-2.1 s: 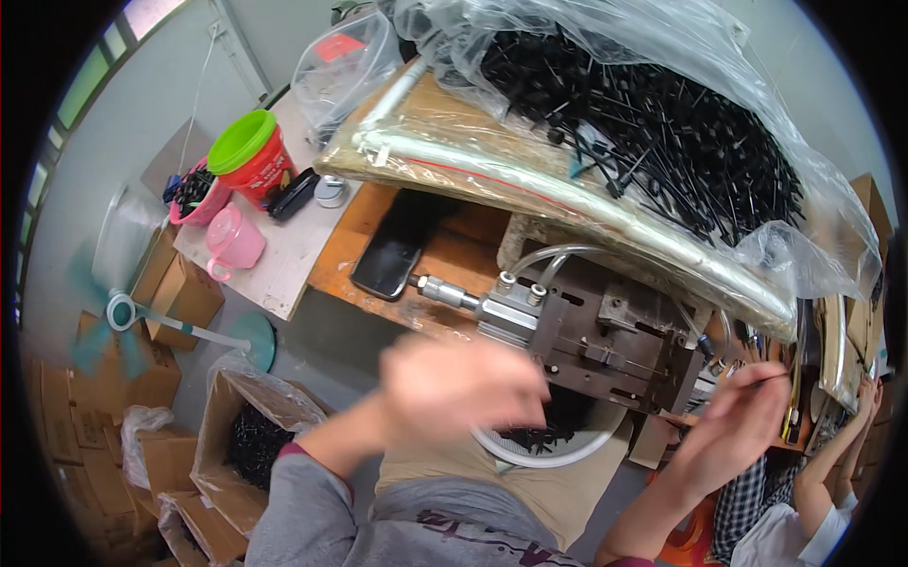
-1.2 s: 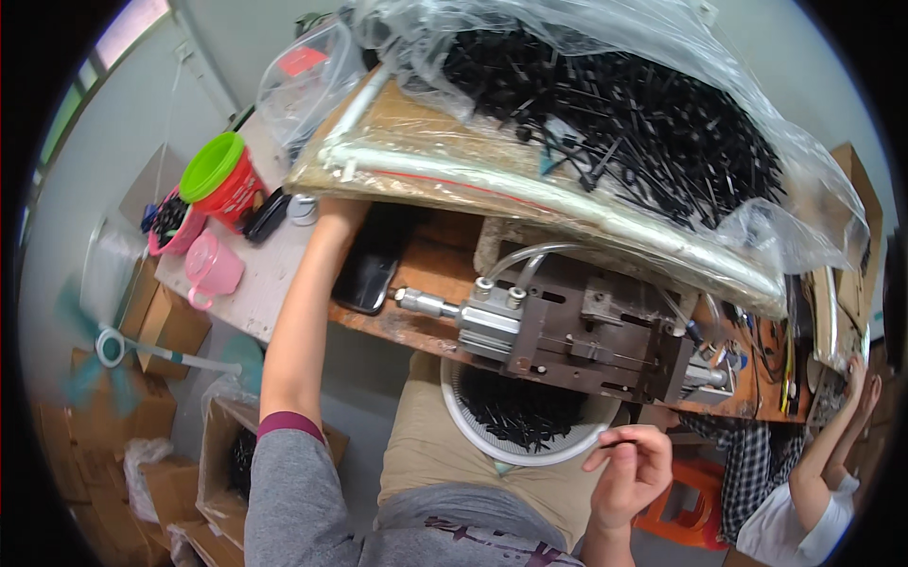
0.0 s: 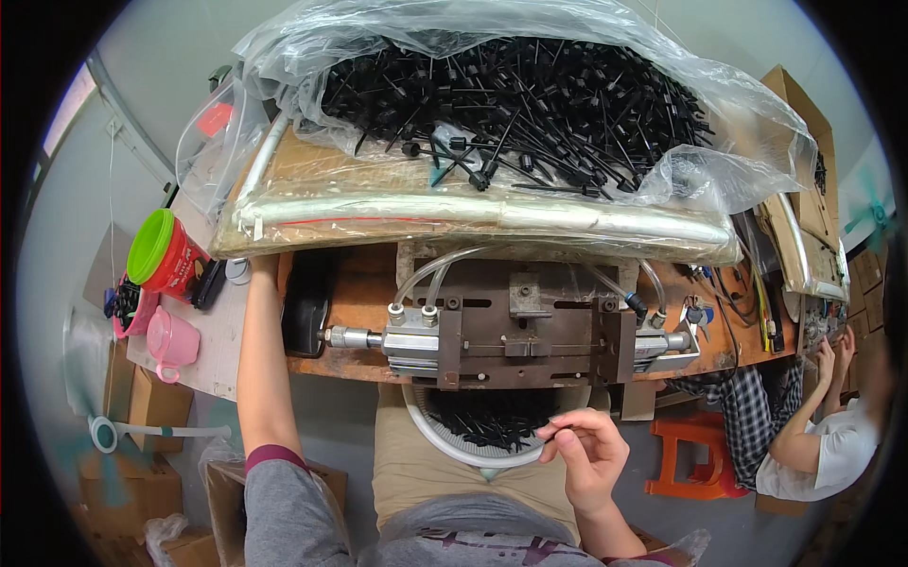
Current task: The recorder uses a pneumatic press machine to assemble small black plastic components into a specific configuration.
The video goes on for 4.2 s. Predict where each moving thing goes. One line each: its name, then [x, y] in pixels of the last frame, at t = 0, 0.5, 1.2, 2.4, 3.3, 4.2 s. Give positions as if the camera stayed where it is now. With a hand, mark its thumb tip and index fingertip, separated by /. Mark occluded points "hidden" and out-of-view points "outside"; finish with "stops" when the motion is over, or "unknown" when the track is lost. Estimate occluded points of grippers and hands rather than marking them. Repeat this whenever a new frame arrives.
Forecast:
black plastic rod with cap: [559, 432] [568, 416] [525, 425] [535, 433] [534, 423] [533, 334]
left hand: [274, 214]/[267, 203] [241, 245]/[237, 233] [496, 485]/[513, 461] [503, 487]/[513, 465] [506, 475]/[518, 454] [527, 403]/[530, 386]
right hand: [560, 434]/[557, 419] [572, 417]/[575, 392] [559, 382]/[539, 396] [557, 399]/[537, 408] [542, 407]/[529, 412] [601, 165]/[623, 140]

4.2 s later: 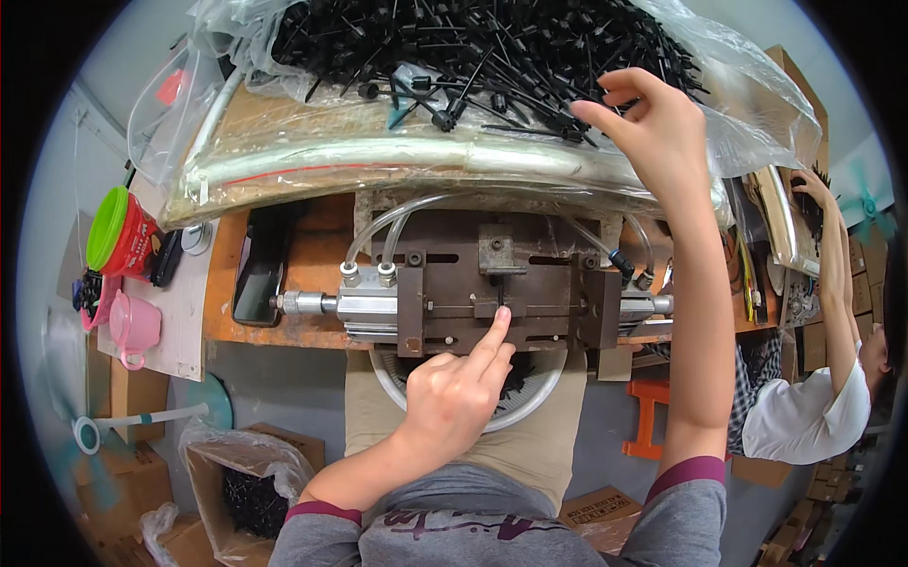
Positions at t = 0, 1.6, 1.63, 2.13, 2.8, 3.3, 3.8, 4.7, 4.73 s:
black plastic rod with cap: hidden hidden hidden [498, 389] [496, 296] [499, 328] hidden hidden hidden
black plastic rod with cap: hidden [629, 56] [630, 53] [633, 317] [621, 421] [542, 410] [519, 365] [496, 318] [496, 318]
black plastic rod with cap: hidden hidden hidden hidden hidden [551, 452] [619, 406] [564, 383] [552, 389]
left hand: [498, 370]/[500, 352] [480, 381]/[466, 299] [469, 367]/[458, 293] [470, 434]/[482, 396] [492, 373]/[497, 351] [534, 429]/[538, 398] [514, 430]/[519, 401] [529, 430]/[533, 394] [527, 433]/[532, 398]
right hand: [580, 111]/[605, 86] [610, 60]/[613, 76] [616, 57]/[617, 72] [589, 342]/[567, 342] [592, 359]/[591, 329] [537, 374]/[535, 339] [584, 339]/[585, 304] [592, 354]/[571, 330] [591, 351]/[567, 324]

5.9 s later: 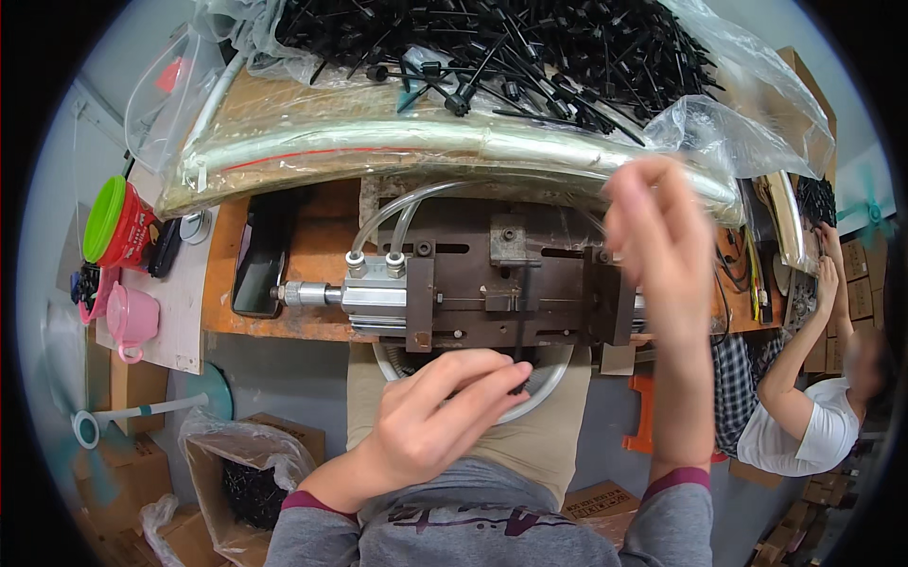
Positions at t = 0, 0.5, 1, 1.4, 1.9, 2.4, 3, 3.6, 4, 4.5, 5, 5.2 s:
black plastic rod with cap: [522, 326] [516, 289] [516, 289] hidden hidden hidden hidden hidden hidden hidden hidden hidden
black plastic rod with cap: hidden hidden [656, 86] [583, 282] [515, 296] [512, 299] hidden hidden hidden hidden hidden hidden
black plastic rod with cap: hidden hidden [663, 98] [608, 276] [663, 313] [585, 323] [514, 286] hidden hidden hidden hidden hidden
black plastic rod with cap: hidden hidden hidden hidden hidden [474, 76] [485, 66] [520, 311] [513, 291] [521, 292] hidden hidden
black plastic rod with cap: hidden hidden hidden hidden hidden hidden hidden hidden hidden [641, 173] [535, 320] [514, 296]
black plastic rod with cap: hidden hidden hidden hidden hidden hidden hidden hidden hidden [662, 196] [583, 362] [604, 348]
left hand: [509, 391]/[522, 366] [512, 367]/[515, 349] [511, 368]/[512, 351] [540, 387]/[540, 344] [501, 373]/[516, 350] [512, 368]/[520, 343] [493, 69]/[487, 46] [509, 387]/[524, 354] [509, 371]/[512, 351] [534, 376]/[530, 341] [516, 397]/[525, 372] [508, 377]/[513, 355]
right hand: [613, 179]/[612, 191] [588, 118]/[598, 96] [634, 67]/[651, 99] [579, 272]/[564, 285] [721, 318]/[632, 276] [571, 383]/[591, 356] [514, 369]/[520, 356] [573, 112]/[562, 57] [595, 95]/[590, 82] [639, 149]/[619, 195] [594, 319]/[566, 337] [626, 331]/[603, 315]

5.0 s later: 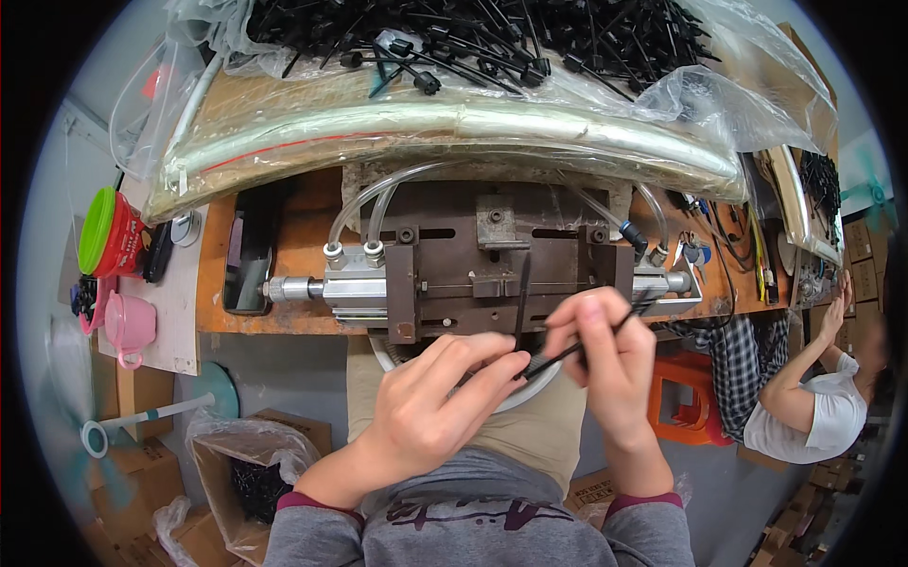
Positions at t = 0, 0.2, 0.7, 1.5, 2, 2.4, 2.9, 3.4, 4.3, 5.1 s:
black plastic rod with cap: [522, 305] [502, 280] [503, 274] hidden hidden hidden hidden hidden hidden hidden
black plastic rod with cap: [575, 347] [597, 332] [592, 308] [501, 278] [503, 272] [503, 270] hidden hidden hidden hidden
black plastic rod with cap: hidden [667, 335] [658, 372] [457, 327] [401, 360] [418, 367] [451, 368] [483, 475] [501, 279] hidden
black plastic rod with cap: hidden hidden hidden [499, 383] [525, 393] [522, 381] [594, 386] [522, 352] [534, 390] [643, 344]
left hand: [506, 386]/[513, 360] [500, 365]/[503, 342] [495, 359]/[501, 337] [473, 392]/[444, 305] [458, 396]/[455, 337] [471, 406]/[463, 365] [507, 410]/[458, 418] [516, 422]/[516, 403] [521, 377]/[521, 343] [199, 318]/[212, 305]
right hand: [585, 301]/[557, 321] [620, 313]/[596, 297] [632, 337]/[611, 291] [497, 337]/[515, 291] [496, 357]/[502, 290] [500, 355]/[500, 291] [624, 326]/[568, 285] [553, 407]/[580, 296] [525, 399]/[540, 378] [716, 332]/[697, 321]

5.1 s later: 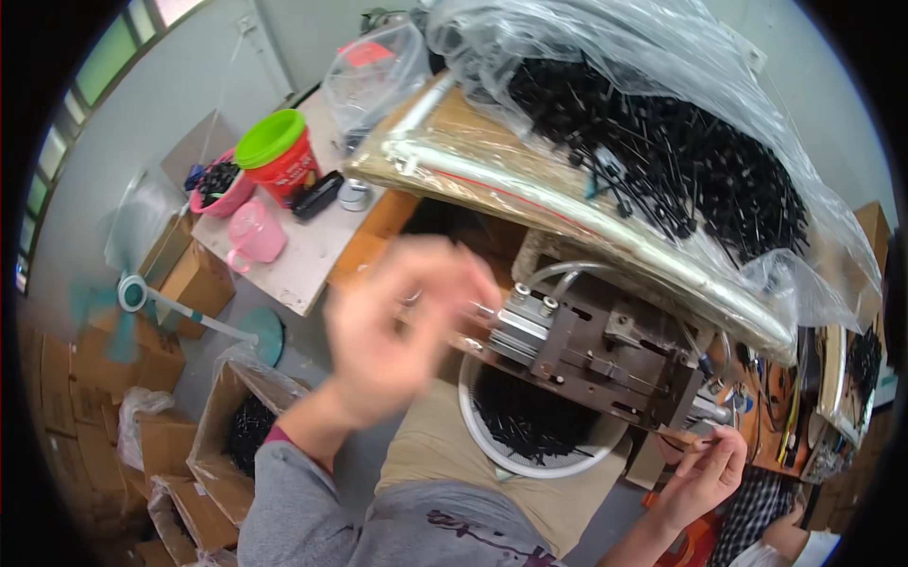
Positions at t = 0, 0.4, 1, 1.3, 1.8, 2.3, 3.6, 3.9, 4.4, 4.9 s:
black plastic rod with cap: [684, 444] [661, 449] [638, 458] [627, 462] [606, 468] [598, 462] [600, 432] [600, 435] [595, 442] [587, 450]
left hand: [465, 285]/[480, 283] [369, 163]/[355, 152] [432, 176]/[434, 160] unknown
right hand: [737, 447]/[726, 437] [691, 448]/[676, 443] [666, 446]/[645, 438] [647, 450]/[627, 449] [610, 466]/[600, 459] [610, 461]/[599, 455] [631, 408]/[608, 416] [627, 414]/[607, 418] [622, 420]/[605, 423] [620, 427]/[604, 429]

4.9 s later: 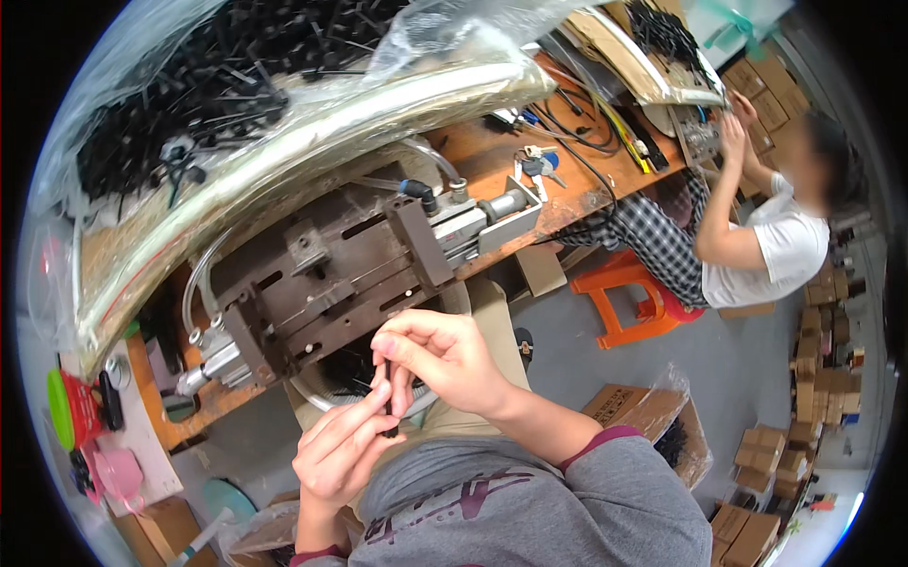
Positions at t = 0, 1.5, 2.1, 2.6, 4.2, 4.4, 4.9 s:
black plastic rod with cap: [389, 386] [339, 279] hidden hidden hidden hidden hidden
black plastic rod with cap: hidden hidden hidden hidden [322, 286] [322, 286] [325, 326]
black plastic rod with cap: hidden hidden hidden [298, 40] [415, 283] [420, 293] [403, 373]
black plastic rod with cap: hidden hidden hidden [301, 33] [452, 248] [455, 256] [432, 289]
left hand: [405, 438]/[385, 413] [371, 352]/[361, 337] [410, 418]/[393, 382] [421, 429]/[400, 382] [371, 355]/[360, 335] [370, 357]/[360, 337] [395, 436]/[377, 401]
right hand: [387, 342]/[380, 355] [298, 141]/[293, 128] [285, 109]/[267, 73] [292, 67]/[294, 44] [444, 251]/[443, 235] [450, 259]/[447, 243] [440, 281]/[433, 268]

